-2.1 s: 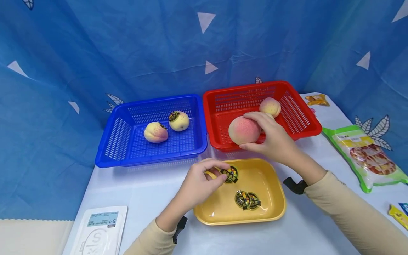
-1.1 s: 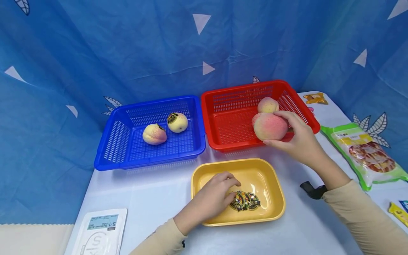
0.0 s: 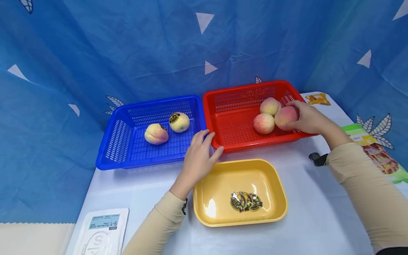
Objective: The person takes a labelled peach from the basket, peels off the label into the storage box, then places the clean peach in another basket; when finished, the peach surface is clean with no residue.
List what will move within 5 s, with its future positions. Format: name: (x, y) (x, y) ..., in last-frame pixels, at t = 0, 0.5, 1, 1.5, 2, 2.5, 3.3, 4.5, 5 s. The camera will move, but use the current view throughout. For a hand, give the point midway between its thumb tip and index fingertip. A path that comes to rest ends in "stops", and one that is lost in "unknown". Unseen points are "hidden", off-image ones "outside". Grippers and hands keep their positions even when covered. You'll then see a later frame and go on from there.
large pink peach: (287, 118) (280, 126) (278, 128) stops
round yellow-pink peach: (179, 123) (179, 123) (179, 123) (179, 123) (179, 123) (177, 122) (177, 126) (172, 128) (189, 126)
black and gold fruit label: (175, 117) (175, 117) (175, 117) (175, 117) (175, 117) (173, 117) (174, 122) (170, 127) (186, 125)
left hand: (218, 140) (218, 141) (216, 141) (169, 137) (124, 147) (117, 151) unknown
right hand: (285, 116) (279, 124) (277, 123) (253, 110) (193, 120) (172, 119) (175, 124) (168, 127) (183, 125)

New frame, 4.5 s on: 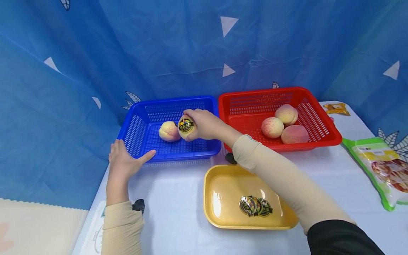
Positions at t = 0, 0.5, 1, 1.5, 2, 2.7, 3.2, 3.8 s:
round yellow-pink peach: (187, 127) (205, 126) (214, 132) (216, 134) (218, 135) (220, 135) (227, 133) (253, 127)
black and gold fruit label: (186, 125) (202, 125) (211, 133) (213, 136) (215, 138) (217, 140) (223, 143) (243, 191)
left hand: (133, 145) (142, 140) (198, 134) (211, 139) (211, 138) (213, 142) (218, 146) (241, 194)
right hand: (183, 126) (200, 124) (209, 132) (210, 133) (212, 135) (213, 137) (223, 135) (249, 127)

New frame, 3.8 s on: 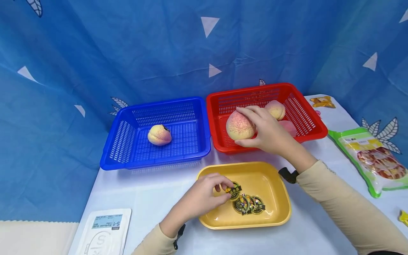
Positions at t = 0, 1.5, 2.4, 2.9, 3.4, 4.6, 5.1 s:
round yellow-pink peach: (240, 126) (239, 120) (238, 115) stops
creased yellow-pink peach: (159, 135) (159, 135) (159, 135) (159, 135) (159, 135) (160, 143) (160, 148)
black and gold fruit label: (233, 191) (240, 202) stops
black and gold fruit label: (166, 128) (166, 128) (166, 128) (166, 128) hidden hidden (158, 141)
left hand: (232, 194) (220, 144) (211, 145) (138, 144) (122, 153) unknown
right hand: (236, 126) (237, 117) (235, 114) (201, 119) (161, 137) (153, 140) (156, 146)

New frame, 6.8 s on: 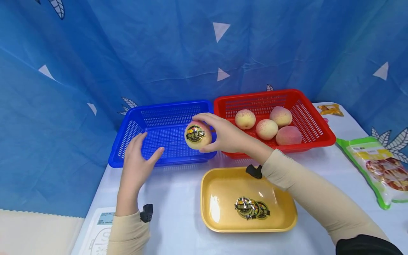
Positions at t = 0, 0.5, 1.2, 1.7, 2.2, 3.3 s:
creased yellow-pink peach: (198, 135) (204, 138) (207, 140) (211, 137) (233, 126) (246, 133)
black and gold fruit label: (194, 134) (200, 139) (203, 143) (207, 141) (229, 179) (243, 210)
left hand: (152, 140) (195, 139) (200, 142) (202, 143) (227, 180) (226, 149)
right hand: (194, 135) (201, 138) (204, 141) (208, 137) (231, 127) (245, 130)

